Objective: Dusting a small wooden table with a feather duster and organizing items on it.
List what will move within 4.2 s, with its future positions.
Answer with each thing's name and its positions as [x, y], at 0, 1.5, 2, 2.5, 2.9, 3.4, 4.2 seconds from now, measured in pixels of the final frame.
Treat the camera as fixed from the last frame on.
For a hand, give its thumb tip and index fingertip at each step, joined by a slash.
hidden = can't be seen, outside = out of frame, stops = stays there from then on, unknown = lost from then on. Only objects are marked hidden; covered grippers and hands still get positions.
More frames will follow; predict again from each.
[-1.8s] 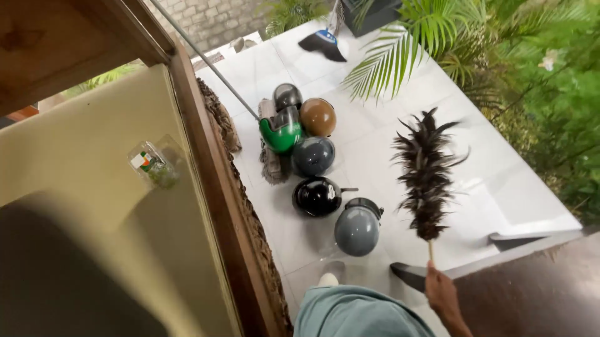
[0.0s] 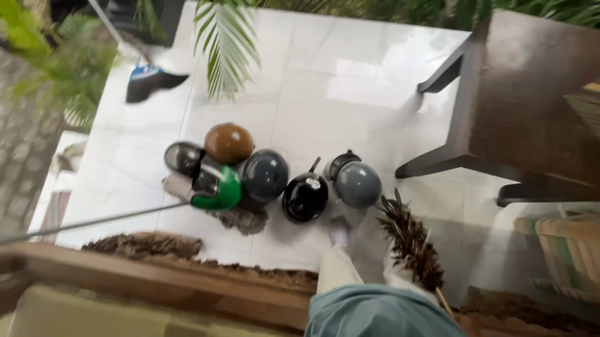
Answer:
brown feather duster: hidden outside outside outside outside [549, 144] [479, 97]
clear plastic food container: hidden [538, 139] [573, 112] [599, 102] [584, 81] stops
white charger with green cable: hidden outside outside outside outside outside [599, 158]

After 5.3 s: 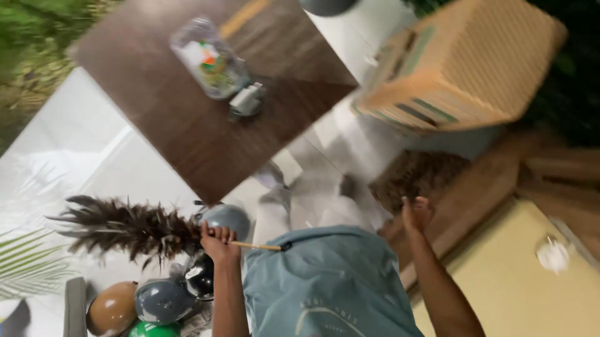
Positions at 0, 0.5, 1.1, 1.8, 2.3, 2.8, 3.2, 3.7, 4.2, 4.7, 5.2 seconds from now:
brown feather duster: [139, 231] [206, 220] [192, 276] outside [36, 336] [113, 168] [224, 65] [293, 52] [250, 69] stops
white charger with white cable: [553, 255] [553, 255] [511, 217] [226, 151] [202, 136] [196, 119] [196, 119] [198, 131] [201, 187] [208, 215] [201, 216]
left hand: [203, 221]/[211, 232] [252, 220]/[261, 231] [243, 252]/[254, 262] [181, 316]/[192, 321] [139, 305]/[150, 315] [202, 189]/[219, 191] [202, 121]/[164, 120] [206, 132]/[185, 124] [209, 195]/[197, 185] [131, 209]/[146, 189] [150, 200]/[168, 197]
right hand: [405, 197]/[418, 198] [531, 256]/[573, 260] [514, 203]/[523, 211] [195, 139]/[214, 148] [176, 129]/[202, 129] [204, 209]/[212, 213] [287, 160]/[293, 169] [323, 145]/[332, 141] [251, 146]/[251, 143] [220, 211]/[212, 194] [194, 191]/[188, 202]

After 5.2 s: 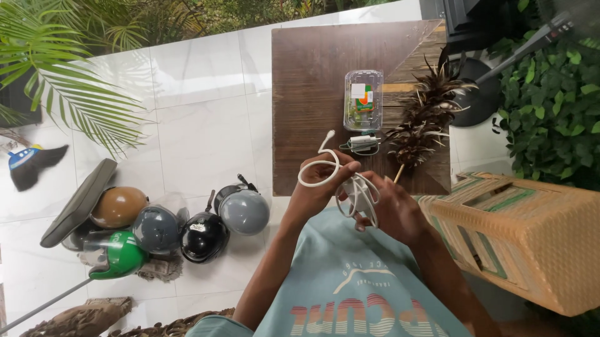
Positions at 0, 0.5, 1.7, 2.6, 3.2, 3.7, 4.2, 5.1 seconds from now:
white charger with white cable: [358, 195] [374, 185] [403, 198] [393, 194] [388, 218] [423, 182] [398, 186] [392, 213]
left hand: [352, 165]/[354, 169] [351, 182]/[348, 152] [238, 166]/[245, 161] [351, 194]/[347, 197] [359, 186]/[343, 167] [390, 201]/[394, 186] [392, 233]/[400, 215] [387, 193]/[388, 194]
right hand: [386, 179]/[356, 180] [363, 205]/[371, 176] [398, 216]/[399, 196] [401, 204]/[391, 193] [387, 218]/[379, 211] [439, 186]/[440, 177] [396, 189]/[417, 181] [414, 210]/[404, 205]

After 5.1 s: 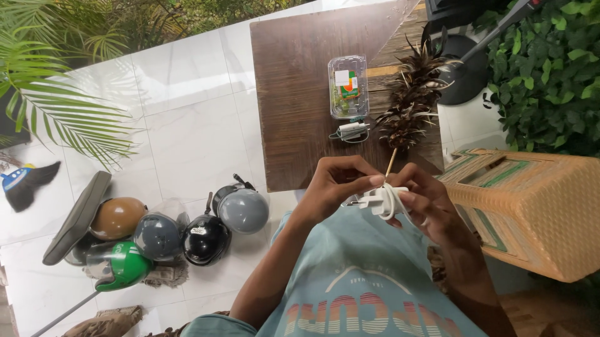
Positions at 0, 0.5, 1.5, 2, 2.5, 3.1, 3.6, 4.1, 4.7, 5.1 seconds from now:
white charger with white cable: [384, 200] [388, 199] [371, 182] [385, 212] [380, 204] [389, 171] [388, 166] [372, 176] [364, 173] [370, 185]
left hand: [377, 181]/[378, 181] [374, 180]/[373, 183] [356, 205]/[365, 188] [368, 211]/[376, 201] [369, 202]/[375, 194] [365, 175]/[369, 170] [370, 179]/[371, 167] [360, 178]/[360, 171] [364, 186]/[367, 160] [369, 204]/[367, 173]
right hand: [405, 195]/[395, 191] [401, 199]/[399, 190] [378, 178]/[386, 173] [395, 201]/[389, 202] [384, 191]/[381, 196] [411, 163]/[399, 167] [415, 164]/[400, 162] [392, 175]/[381, 172] [387, 176]/[379, 174] [391, 184]/[382, 180]

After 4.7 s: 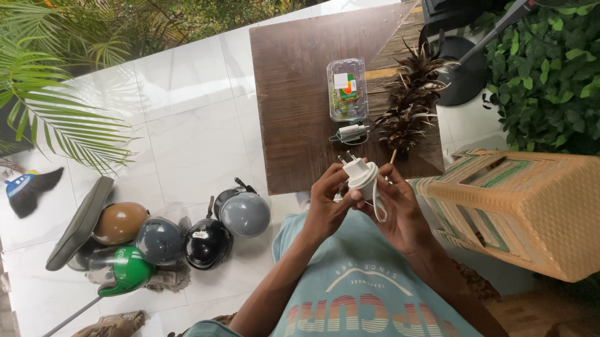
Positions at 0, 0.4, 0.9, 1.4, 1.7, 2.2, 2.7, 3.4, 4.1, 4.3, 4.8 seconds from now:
white charger with white cable: [362, 176] [367, 188] [375, 181] [378, 170] [387, 165] [375, 194] [386, 199] [383, 180] [399, 224] [405, 201] [408, 166]
left hand: [362, 189]/[364, 163] [367, 207]/[365, 176] [352, 195]/[356, 181] [359, 196]/[357, 190] [364, 195]/[357, 196] [365, 198]/[358, 195] [378, 184]/[382, 184] [362, 197]/[370, 184] [379, 223]/[385, 212] [389, 197]/[393, 184] [378, 189]/[376, 178]
right hand: [384, 179]/[376, 177] [388, 187]/[380, 183] [399, 184]/[392, 176] [385, 176]/[393, 166] [407, 160]/[406, 159] [375, 197]/[380, 191] [405, 194]/[397, 191] [397, 183]/[407, 176] [408, 220]/[401, 211] [416, 203]/[402, 197] [428, 173]/[428, 167]

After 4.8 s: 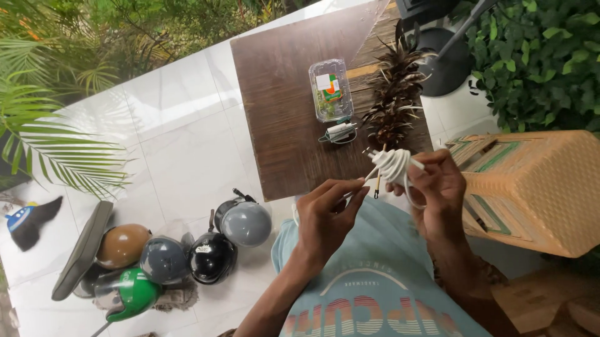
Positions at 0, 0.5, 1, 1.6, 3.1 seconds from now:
white charger with white cable: [394, 165] [375, 175] [372, 208] [375, 166] [312, 140]
left hand: [365, 190]/[363, 179] [371, 213]/[386, 205] [362, 187]/[359, 176] [370, 196]/[371, 182] [320, 148]/[311, 125]
right hand: [414, 170]/[415, 163] [385, 177]/[392, 164] [396, 208]/[375, 186] [390, 178]/[396, 160] [391, 191]/[390, 183]

